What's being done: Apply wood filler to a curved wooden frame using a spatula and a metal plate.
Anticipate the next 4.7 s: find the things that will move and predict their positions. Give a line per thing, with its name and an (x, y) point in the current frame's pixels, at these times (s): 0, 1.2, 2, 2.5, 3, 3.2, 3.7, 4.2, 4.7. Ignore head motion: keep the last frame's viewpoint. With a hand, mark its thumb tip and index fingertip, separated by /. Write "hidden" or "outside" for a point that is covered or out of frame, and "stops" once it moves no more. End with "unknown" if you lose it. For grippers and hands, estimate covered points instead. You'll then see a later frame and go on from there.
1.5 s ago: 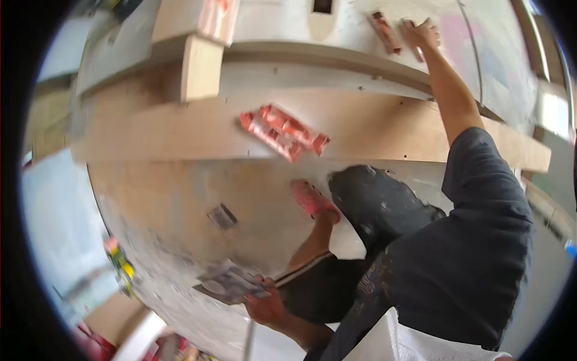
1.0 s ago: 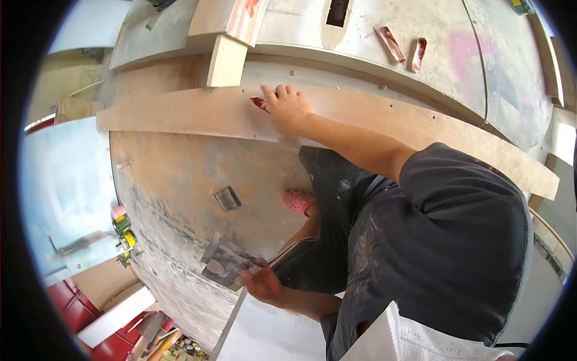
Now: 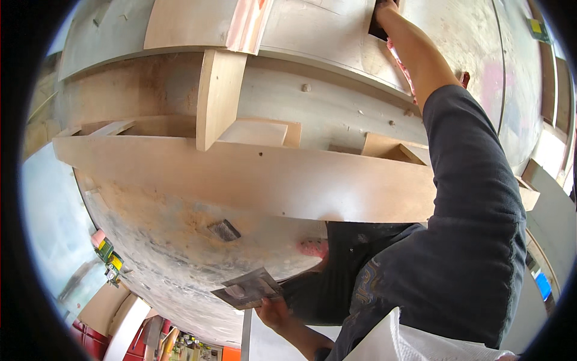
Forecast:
large metal mixing plate: (245, 290) (293, 253) (295, 301) (330, 303) (374, 324) (373, 324) (395, 323) (318, 285) (358, 260)
small metal spatula blade: hidden hidden hidden hidden (416, 301) (412, 300) (409, 306) (350, 259) (397, 230)
white tube with red print: hidden (361, 264) (390, 254) (404, 289) (392, 312) (397, 305) (389, 360) (492, 88) (489, 85)
left hand: (263, 303)/(248, 288) (314, 256)/(320, 231) (318, 307)/(322, 251) (348, 302)/(359, 267) (400, 306)/(403, 300) (387, 311)/(388, 309) (393, 316)/(395, 312) (331, 283)/(319, 278) (372, 264)/(368, 254)
right hand: (375, 20)/(374, 9) (389, 262)/(373, 270) (427, 225)/(413, 219) (419, 264)/(420, 275) (411, 281)/(409, 293) (403, 289)/(399, 294) (418, 355)/(421, 352) (486, 84)/(488, 72) (429, 238)/(418, 233)

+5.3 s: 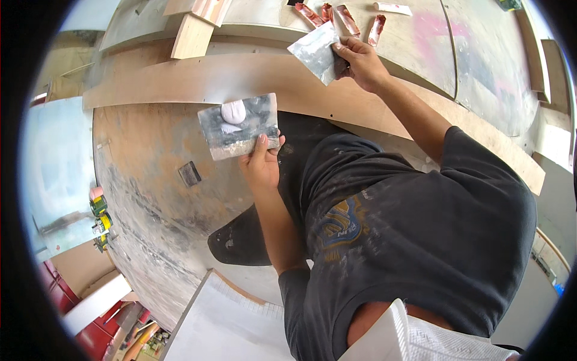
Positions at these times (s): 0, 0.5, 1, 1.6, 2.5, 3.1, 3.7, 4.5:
large metal mixing plate: (239, 126) (230, 117) (220, 111) (206, 125) (194, 137) (199, 271) (162, 232) (175, 109)
small metal spatula blade: (317, 52) (341, 28) (243, 78) (252, 98) (251, 69) (388, 28) (324, 32) hidden
long red-smeared hardener tube: (308, 14) (308, 14) (308, 14) (308, 14) (308, 14) (308, 14) (296, 12) (200, 123)
left hand: (260, 137)/(255, 125) (251, 127)/(242, 116) (234, 127)/(228, 111) (227, 139)/(224, 134) (208, 165)/(194, 143) (204, 271)/(197, 269) (166, 237)/(178, 232) (182, 107)/(205, 92)
right hand: (336, 46)/(327, 44) (354, 30)/(350, 18) (281, 70)/(253, 83) (281, 86)/(259, 102) (290, 60)/(261, 63) (370, 13)/(368, 10) (312, 18)/(323, 15) (240, 140)/(239, 134)

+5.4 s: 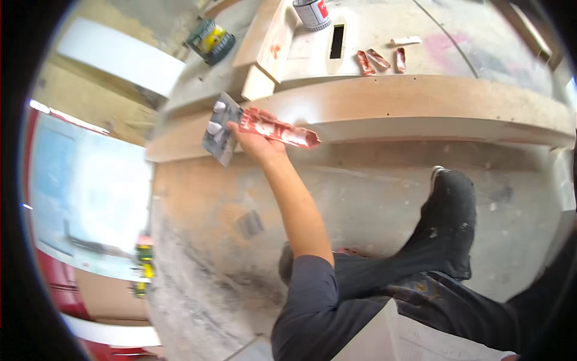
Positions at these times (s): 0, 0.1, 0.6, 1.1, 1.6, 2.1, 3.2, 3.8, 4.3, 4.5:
large metal mixing plate: (222, 128) (219, 128) (306, 51) (214, 72) (182, 95) (245, 49) (268, 66) (313, 70) (305, 69) (331, 70)
small metal spatula blade: hidden hidden hidden (449, 101) (364, 148) (390, 141) (382, 143) (378, 139) (390, 143) (424, 112)
long red-smeared hardener tube: (279, 131) (281, 132) (380, 92) (295, 90) (280, 98) (350, 87) (360, 106) (388, 116) (371, 114) (354, 122)
left hand: (221, 128)/(247, 114) (223, 120)/(250, 107) (307, 52)/(339, 56) (235, 64)/(274, 48) (209, 78)/(252, 60) (283, 40)/(316, 40) (313, 47)/(335, 55) (361, 63)/(376, 78) (345, 60)/(364, 79) (339, 74)/(357, 96)
right hand: (493, 217)/(491, 212) (482, 250)/(480, 244) (432, 286)/(431, 274) (443, 62)/(435, 91) (371, 141)/(374, 131) (396, 139)/(401, 129) (386, 134)/(389, 123) (385, 140)/(384, 133) (392, 133)/(391, 121) (429, 104)/(428, 93)

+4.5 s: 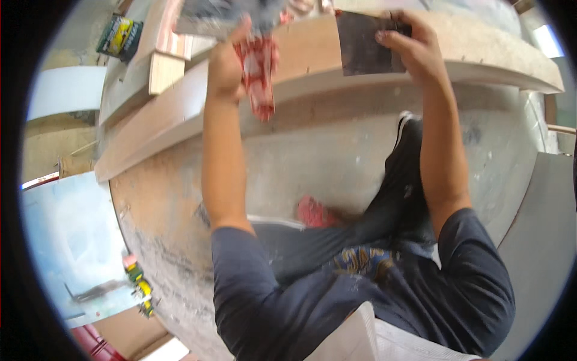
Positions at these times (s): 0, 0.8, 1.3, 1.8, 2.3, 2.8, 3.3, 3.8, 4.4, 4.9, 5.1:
large metal mixing plate: (225, 14) (263, 13) (145, 54) (153, 51) (154, 42) (154, 38) (191, 42) (215, 18) (244, 12) (259, 7) outside
small metal spatula blade: (370, 43) (350, 4) (314, 95) (295, 118) (296, 115) (301, 105) (347, 104) (346, 26) (336, 27) (329, 22) (424, 41)
long red-smeared hardener tube: (259, 77) (263, 95) (234, 66) (247, 68) (245, 65) (241, 56) stops
left hand: (237, 17)/(268, 38) (248, 31)/(275, 58) (183, 15)/(224, 23) (199, 12)/(241, 25) (192, 22)/(245, 29) (190, 20)/(231, 20) (209, 35)/(226, 33) (207, 37)/(217, 30) (241, 29)/(255, 24) (267, 40)/(277, 31) outside
right hand: (376, 32)/(374, 17) (374, 21)/(357, 19) (328, 80)/(320, 61) (304, 101)/(297, 87) (302, 99)/(294, 84) (305, 85)/(303, 75) (354, 78)/(348, 71) (349, 40)/(353, 24) (362, 36)/(340, 27) (358, 59)/(327, 52) (443, 61)/(417, 46)

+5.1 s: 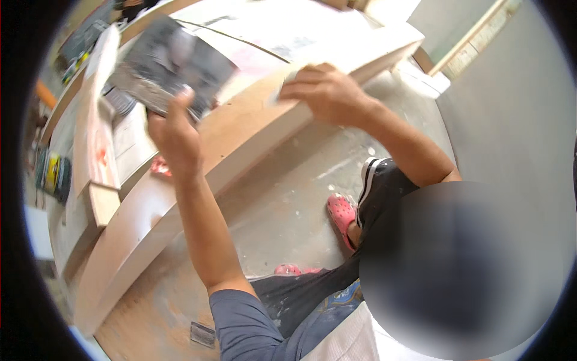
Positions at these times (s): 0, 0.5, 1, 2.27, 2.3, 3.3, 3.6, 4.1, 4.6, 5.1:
large metal mixing plate: (173, 70) (364, 31) (373, 85) (373, 103) (373, 103) (370, 97) (372, 98) stops
small metal spatula blade: (286, 87) (471, 85) (417, 99) (419, 97) (414, 101) (417, 113) (403, 112) (421, 114) (416, 109) (424, 99)
left hand: (183, 89)/(185, 84) (359, 38)/(364, 30) (379, 103)/(376, 89) (372, 117)/(371, 108) (373, 116)/(371, 107) (373, 113)/(369, 99) (380, 118)/(374, 104) (366, 113)/(358, 108) (376, 117)/(375, 107) (373, 116)/(370, 109)
right hand: (304, 91)/(283, 93) (472, 64)/(472, 49) (421, 108)/(421, 94) (430, 116)/(415, 113) (428, 116)/(413, 113) (429, 126)/(418, 117) (420, 119)/(409, 115) (424, 125)/(422, 111) (432, 119)/(421, 114) (431, 112)/(420, 109)

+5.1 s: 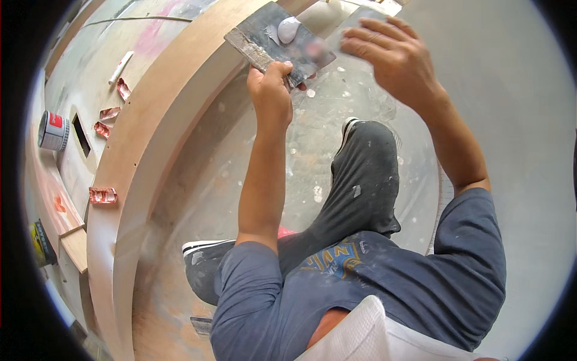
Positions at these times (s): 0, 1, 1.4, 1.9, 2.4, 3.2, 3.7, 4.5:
large metal mixing plate: (279, 45) (289, 46) (291, 44) (280, 43) (256, 44) (278, 41) (272, 43) (269, 41)
small metal spatula blade: (356, 29) (348, 47) (363, 65) (340, 47) (342, 50) (348, 36) (342, 31) (326, 34)
left hand: (287, 63)/(283, 54) (302, 66)/(300, 55) (294, 67)/(297, 52) (292, 68)/(285, 49) (271, 64)/(263, 53) (293, 64)/(286, 52) (285, 64)/(284, 54) (279, 65)/(275, 54)
right hand: (371, 44)/(351, 42) (378, 54)/(356, 53) (360, 69)/(355, 51) (369, 59)/(350, 54) (366, 64)/(355, 57) (374, 50)/(355, 47) (364, 45)/(348, 43) (347, 53)/(333, 49)

